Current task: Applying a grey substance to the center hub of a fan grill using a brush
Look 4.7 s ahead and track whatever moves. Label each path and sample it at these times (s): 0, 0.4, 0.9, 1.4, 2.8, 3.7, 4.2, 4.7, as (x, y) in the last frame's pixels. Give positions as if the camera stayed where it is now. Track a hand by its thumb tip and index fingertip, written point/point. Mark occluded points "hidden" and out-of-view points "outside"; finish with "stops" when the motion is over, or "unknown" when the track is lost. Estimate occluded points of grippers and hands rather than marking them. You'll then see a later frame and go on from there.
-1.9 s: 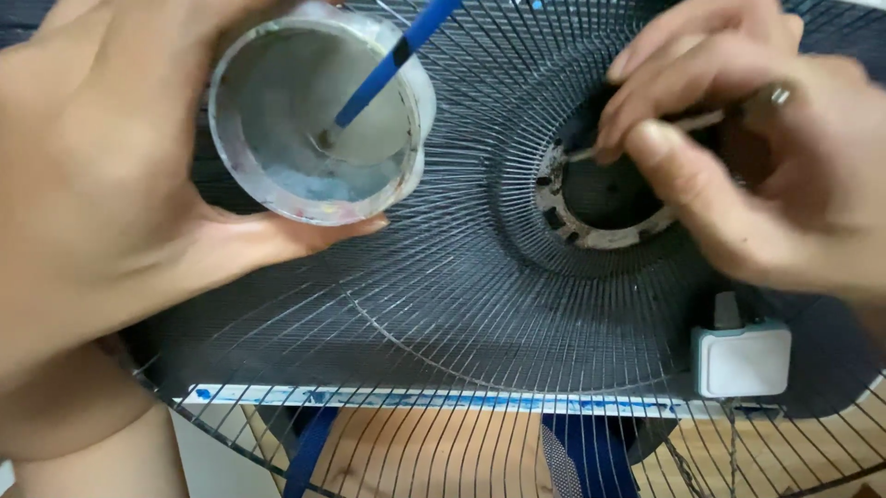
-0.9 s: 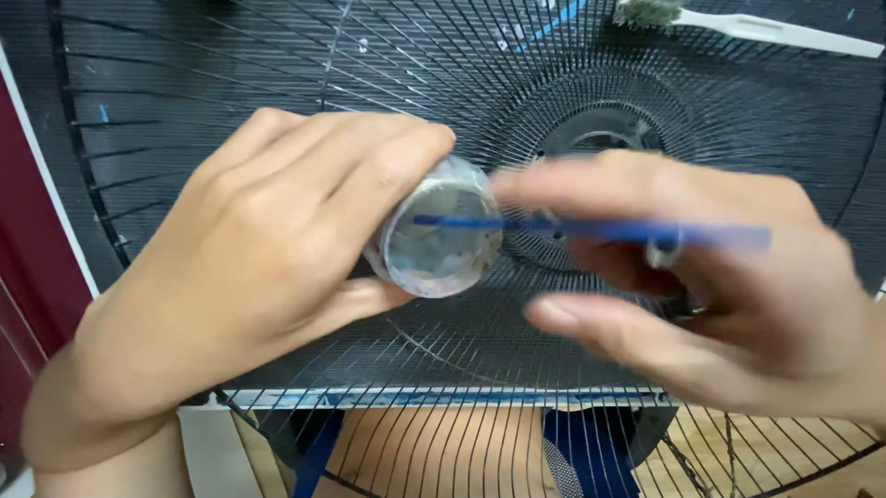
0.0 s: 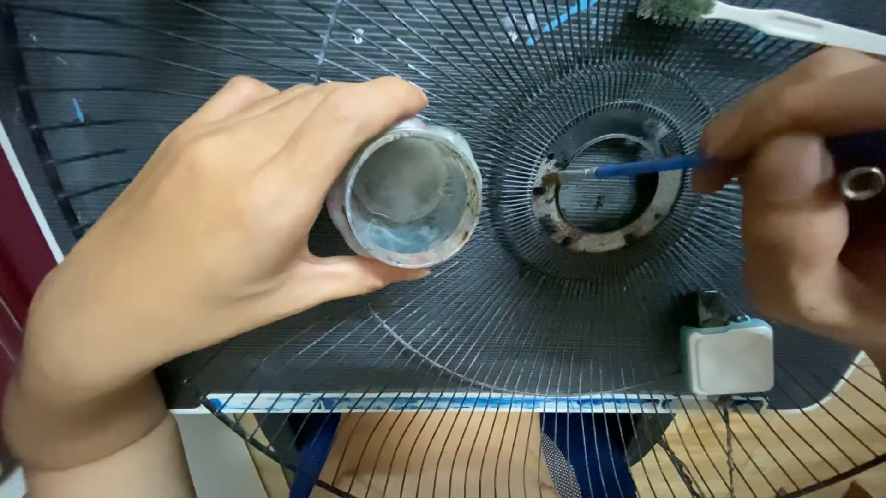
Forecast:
small clear jar: (406, 194) (405, 191) (406, 190) (407, 189) (405, 214) (405, 213) (402, 210) (399, 208)
blue paintbrush: (720, 160) (710, 186) (701, 222) (696, 227) (584, 316) (545, 311) (533, 314) (610, 327)
thin metal tool: (856, 185) (810, 245) (778, 291) (777, 302) (626, 371) (589, 376) (639, 402) (697, 432)
left hand: (429, 270)/(414, 115) (432, 265)/(412, 114) (429, 269)/(411, 110) (428, 269)/(412, 106) (424, 230)/(442, 161) (424, 239)/(436, 163) (427, 233)/(437, 162) (427, 234)/(432, 155)
right hand: (760, 150)/(725, 128) (730, 194)/(705, 161) (713, 250)/(677, 217) (702, 261)/(674, 231) (581, 344)/(504, 283) (522, 307)/(492, 278) (531, 325)/(496, 294) (571, 335)/(505, 299)

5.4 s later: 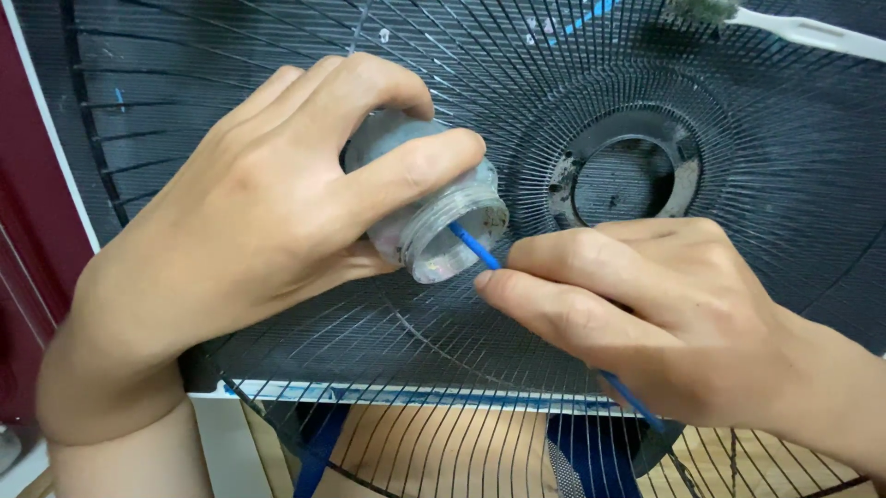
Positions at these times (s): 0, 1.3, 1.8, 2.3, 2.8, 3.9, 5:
small clear jar: (426, 195) (417, 189) stops
blue paintbrush: (533, 300) (545, 278) (517, 306) (529, 296) (543, 292) (549, 297) (652, 290)
left hand: (443, 222)/(461, 144) (449, 230)/(448, 135) (442, 224)/(448, 134) (443, 230)/(445, 136) (447, 235)/(449, 134) (442, 228)/(447, 137) (451, 234)/(446, 130)
right hand: (522, 301)/(498, 285) (544, 312)/(495, 268) (515, 317)/(487, 276) (509, 324)/(479, 287) (521, 311)/(490, 272) (559, 313)/(508, 275) (578, 294)/(680, 300)

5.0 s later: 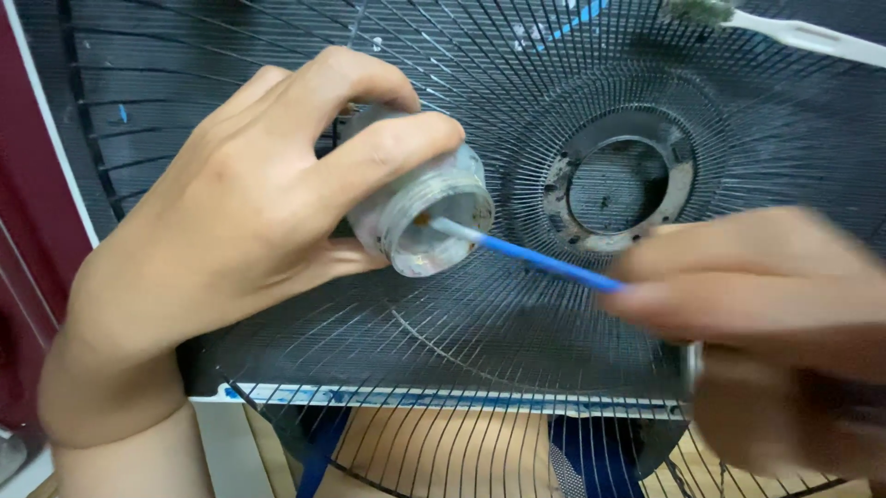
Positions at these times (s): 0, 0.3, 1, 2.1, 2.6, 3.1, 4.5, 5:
blue paintbrush: (651, 296) (665, 287) (707, 260) (623, 328) (594, 303) (735, 257) hidden hidden
thin metal tool: hidden hidden (784, 344) (720, 406) (673, 377) hidden hidden (778, 128)
left hand: (453, 240)/(450, 137) (444, 229)/(439, 123) (448, 225)/(442, 127) (448, 232)/(451, 138) (435, 213)/(446, 131) (438, 221)/(438, 117) (440, 247)/(419, 99) unknown

